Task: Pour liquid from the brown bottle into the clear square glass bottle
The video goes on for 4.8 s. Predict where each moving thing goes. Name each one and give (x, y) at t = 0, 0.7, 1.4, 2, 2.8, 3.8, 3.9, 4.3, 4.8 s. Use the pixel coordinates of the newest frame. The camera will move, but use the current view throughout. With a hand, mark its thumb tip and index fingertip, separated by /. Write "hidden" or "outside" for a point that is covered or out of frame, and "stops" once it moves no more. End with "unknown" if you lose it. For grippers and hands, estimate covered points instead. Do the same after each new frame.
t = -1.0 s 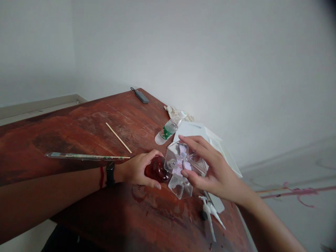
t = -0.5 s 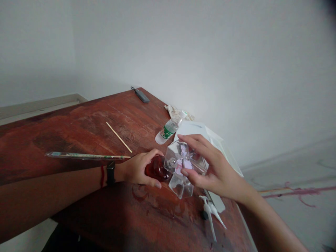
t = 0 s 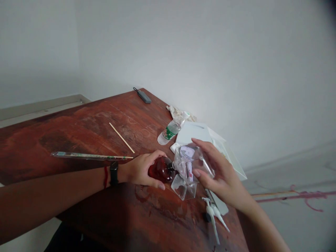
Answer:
brown bottle: (162, 170) (161, 166) (161, 164) (159, 160) stops
clear square glass bottle: (192, 162) (189, 179) (180, 180) (178, 181) stops
left hand: (164, 193)/(166, 160) (166, 185)/(167, 158) (166, 175)/(162, 150) (163, 173)/(159, 147) stops
right hand: (190, 168)/(190, 140) (189, 185)/(201, 172) (168, 191)/(185, 170) (166, 192)/(184, 170) (166, 191)/(184, 169) stops

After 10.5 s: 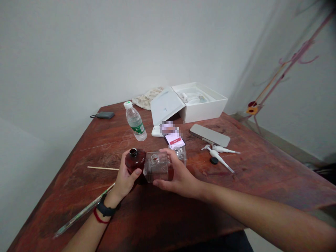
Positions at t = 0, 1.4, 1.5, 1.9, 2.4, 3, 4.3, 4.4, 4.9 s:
brown bottle: (135, 163) (136, 163) (136, 163) (135, 163) (135, 165) hidden (128, 162) stops
clear square glass bottle: (159, 167) (158, 167) (158, 167) (158, 167) (158, 168) (155, 180) (151, 190) (151, 188) (151, 184)
right hand: (153, 186)/(159, 153) (154, 186)/(158, 153) (154, 186)/(158, 153) (153, 185)/(158, 153) (153, 186)/(158, 153) (157, 198)/(151, 170) (157, 212)/(147, 175) (157, 210)/(147, 174) (157, 203)/(145, 169)

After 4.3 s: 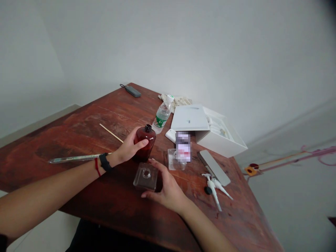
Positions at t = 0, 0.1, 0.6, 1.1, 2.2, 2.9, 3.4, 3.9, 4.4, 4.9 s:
brown bottle: (144, 143) (144, 143) (144, 142) (141, 139) (141, 139) (143, 140) (145, 141) (146, 141) (144, 140) (139, 132)
clear square glass bottle: (146, 177) (147, 176) (148, 173) (148, 166) stops
left hand: (150, 140)/(147, 132) (150, 140)/(147, 132) (149, 140)/(146, 131) (146, 136)/(142, 126) (148, 137)/(143, 127) (149, 139)/(144, 128) (151, 143)/(145, 129) (151, 144)/(147, 130) (150, 142)/(145, 127) (146, 134)/(136, 118)
right hand: (141, 199)/(150, 163) (142, 196)/(151, 163) (144, 191)/(152, 157) (153, 176)/(156, 155) (161, 184)/(154, 195) (151, 192)/(165, 209) (153, 194)/(168, 209) (149, 195)/(164, 209) (148, 195)/(165, 207) (157, 189)/(169, 200)

